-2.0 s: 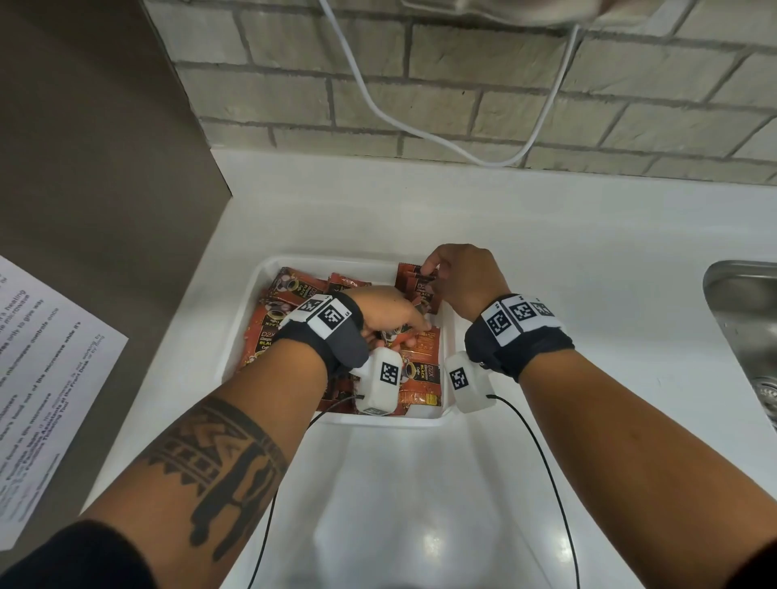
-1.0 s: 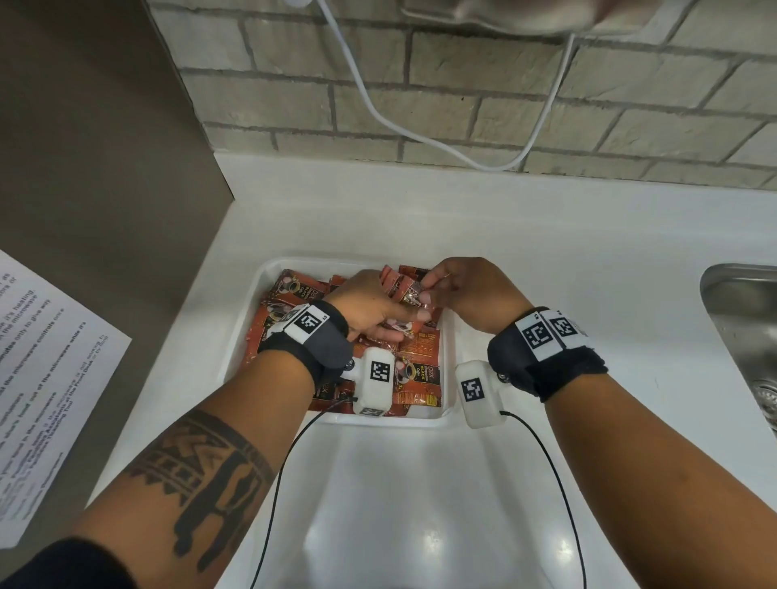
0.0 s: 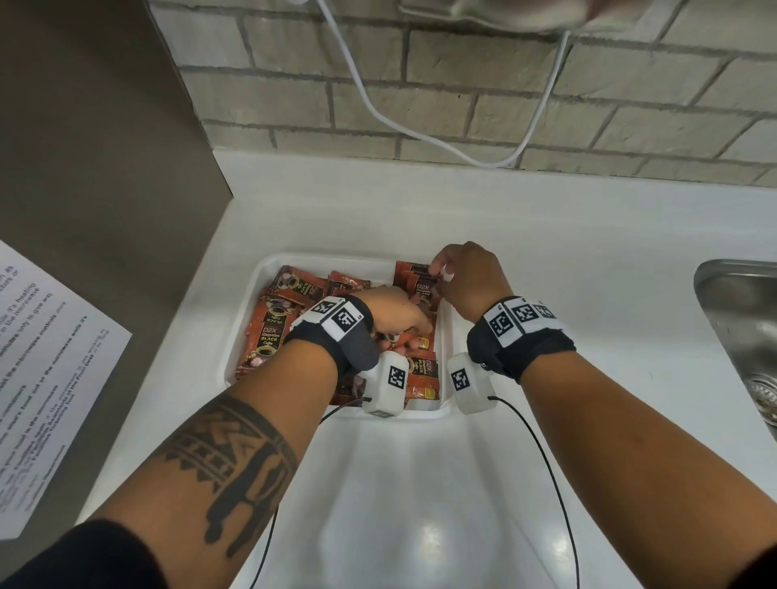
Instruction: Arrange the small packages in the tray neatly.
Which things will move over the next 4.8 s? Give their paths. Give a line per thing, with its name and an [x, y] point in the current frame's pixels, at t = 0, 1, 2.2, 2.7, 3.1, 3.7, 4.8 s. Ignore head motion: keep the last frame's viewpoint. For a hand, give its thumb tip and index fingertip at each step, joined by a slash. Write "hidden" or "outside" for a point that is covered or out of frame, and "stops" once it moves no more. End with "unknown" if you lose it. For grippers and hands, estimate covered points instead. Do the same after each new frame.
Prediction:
small stack of orange coffee sachets: [403, 340] [396, 331] hidden hidden hidden hidden [394, 306]
left hand: [426, 329]/[414, 341] [421, 324]/[421, 321] [437, 328]/[403, 343] [433, 335]/[404, 345] [430, 330]/[405, 340] [434, 331]/[404, 343] [400, 327]/[381, 326]
right hand: [439, 286]/[432, 275] [423, 287]/[428, 280] [431, 284]/[426, 280] [434, 289]/[424, 287] [432, 288]/[421, 284] [433, 291]/[422, 280] [439, 283]/[439, 288]

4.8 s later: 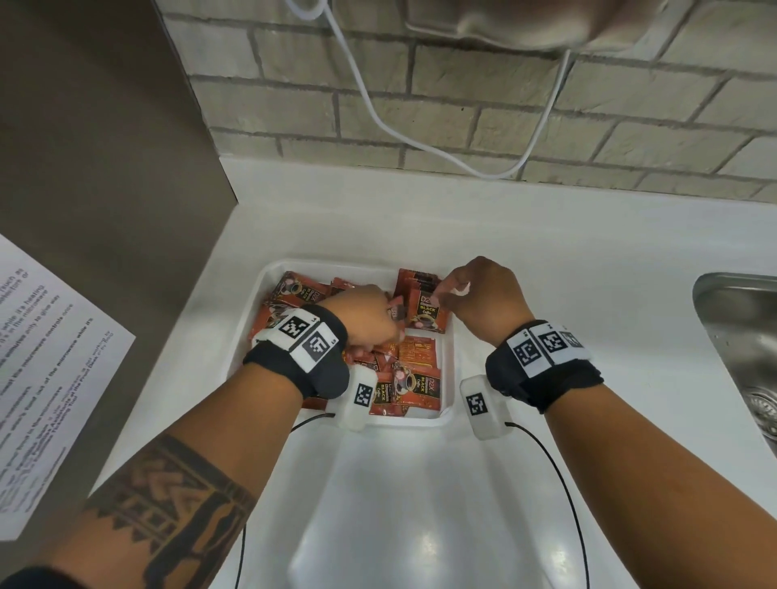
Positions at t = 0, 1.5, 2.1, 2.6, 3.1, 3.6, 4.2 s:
left hand: [402, 335]/[383, 333] [421, 337]/[430, 337] [404, 327]/[391, 313] [421, 353]/[419, 341] [429, 345]/[420, 338] [429, 342]/[418, 340] [415, 337]/[422, 343]
right hand: [441, 292]/[440, 297] [430, 295]/[433, 296] [448, 281]/[442, 285] [440, 303]/[435, 304] [441, 302]/[435, 298] [442, 308]/[439, 299] [436, 345]/[430, 341]

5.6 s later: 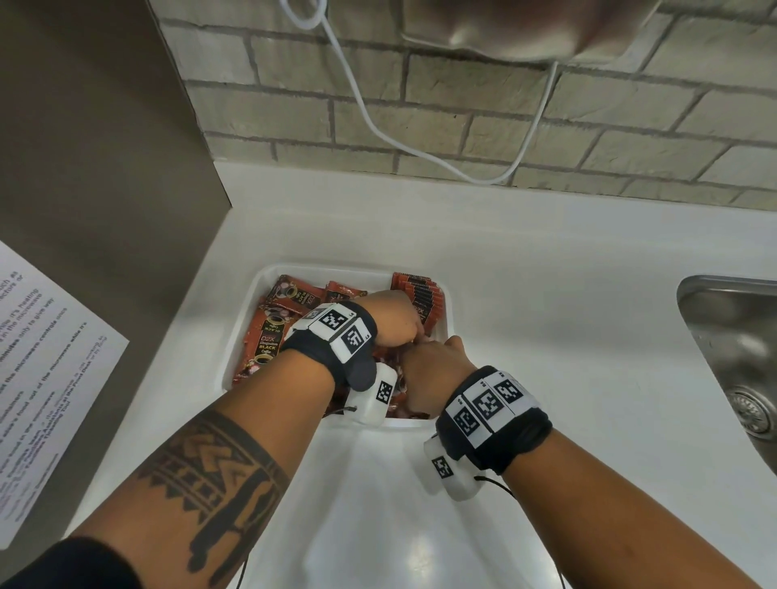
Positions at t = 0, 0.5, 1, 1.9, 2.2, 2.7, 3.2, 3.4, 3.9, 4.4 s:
bunch of orange coffee sachets: hidden [406, 385] [387, 388] [391, 381] [388, 382] [391, 383] [395, 382] [395, 383] [397, 381] [411, 384]
left hand: [415, 329]/[409, 332] [386, 324]/[403, 327] [359, 359]/[349, 373] [390, 325]/[405, 330] [385, 312]/[409, 313] [396, 317]/[424, 319] [407, 317]/[429, 318] [405, 324]/[426, 335] [407, 326]/[417, 329] [413, 326]/[411, 332]
right hand: [404, 394]/[406, 366] [417, 378]/[415, 375] [390, 390]/[378, 369] [395, 386]/[390, 362] [392, 387]/[387, 361] [384, 388]/[384, 357] [383, 386]/[387, 359] [389, 389]/[395, 371] [389, 395]/[392, 369] [417, 387]/[411, 370]

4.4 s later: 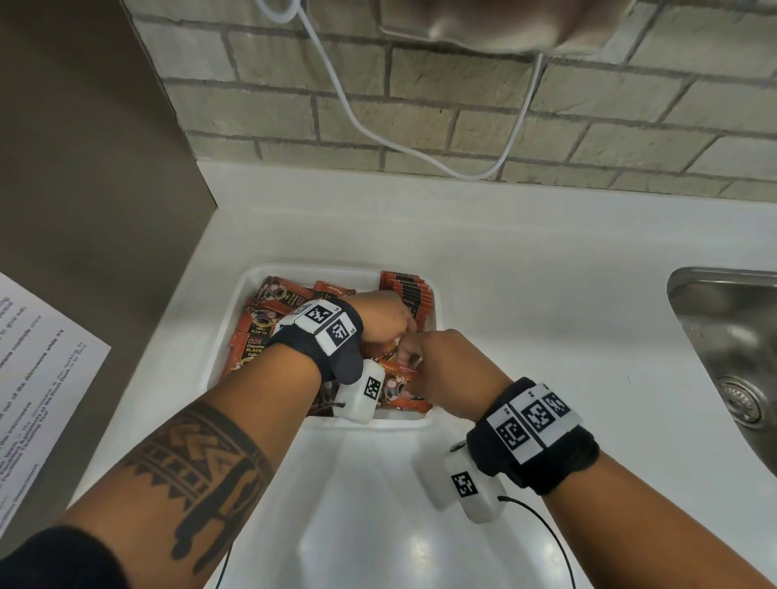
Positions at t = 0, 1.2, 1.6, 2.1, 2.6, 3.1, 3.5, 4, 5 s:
bunch of orange coffee sachets: [399, 384] [444, 352] [457, 340] [440, 312] [371, 286] [344, 300] [370, 308] [375, 297] [347, 268]
left hand: [402, 325]/[400, 331] [400, 332]/[417, 336] [404, 333]/[414, 344] [401, 274]/[404, 303] [356, 236]/[391, 239] [352, 270]/[370, 265] [377, 279]/[388, 271] [387, 273]/[392, 255] [350, 241]/[348, 238]
right hand: [406, 387]/[400, 370] [449, 362]/[462, 351] [460, 352]/[476, 340] [446, 322]/[455, 312] [375, 292]/[383, 271] [350, 288]/[379, 291] [382, 294]/[392, 294] [393, 296]/[406, 268] [368, 265]/[363, 265]

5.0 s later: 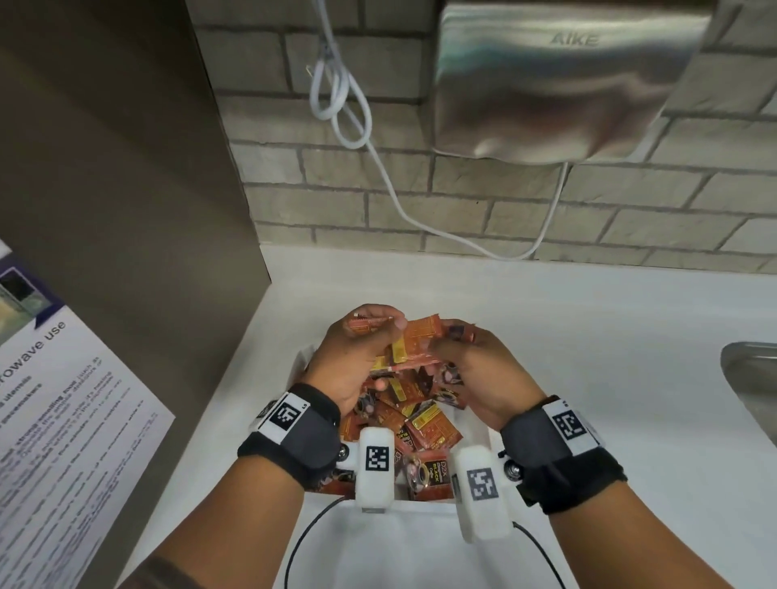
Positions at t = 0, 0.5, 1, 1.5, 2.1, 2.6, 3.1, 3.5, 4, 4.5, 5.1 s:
bunch of orange coffee sachets: [401, 346] [386, 348] [389, 355] [394, 355] [381, 349] [390, 354] [393, 330] [400, 333] [413, 347] [406, 334] [446, 339]
left hand: [405, 321]/[401, 318] [415, 337]/[410, 323] [416, 328]/[423, 321] [419, 347]/[412, 322] [392, 312]/[393, 313] [422, 345]/[413, 330] [420, 332]/[418, 324] [412, 312]/[411, 313] [413, 317]/[417, 312] [397, 306]/[399, 303] [381, 314]/[400, 306]
right hand: [422, 344]/[415, 343] [447, 298]/[430, 334] [421, 316]/[414, 307] [417, 342]/[419, 333] [440, 333]/[427, 322] [431, 315]/[430, 300] [415, 397]/[394, 367] [402, 349]/[413, 333] [429, 345]/[420, 330] [420, 332]/[425, 306] [429, 352]/[417, 315]

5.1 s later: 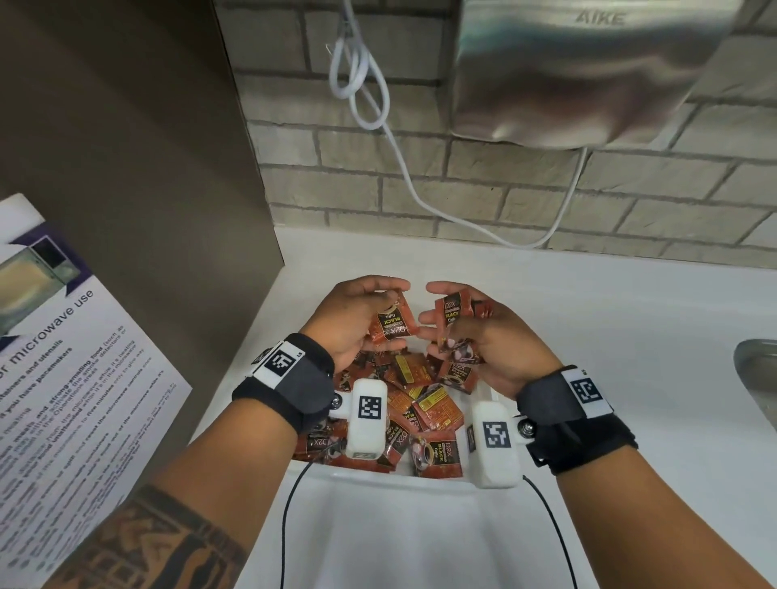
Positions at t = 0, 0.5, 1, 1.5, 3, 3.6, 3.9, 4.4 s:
bunch of orange coffee sachets: [456, 322] [448, 312] [448, 321] [418, 314] [406, 323] [466, 393] stops
orange and black coffee sachet: hidden hidden hidden hidden [455, 332] [463, 359] stops
left hand: [393, 295]/[411, 288] [426, 311]/[412, 306] [448, 320]/[457, 329] [431, 319]/[433, 326] [439, 338]/[430, 342] [477, 418]/[452, 424] [478, 408]/[451, 418] [475, 412]/[456, 419]
right hand: [439, 334]/[428, 298] [432, 295]/[430, 285] [440, 298]/[418, 284] [417, 338]/[406, 259] [471, 325]/[476, 324] [474, 368]/[478, 367] [476, 369]/[482, 351] [473, 374]/[479, 348]

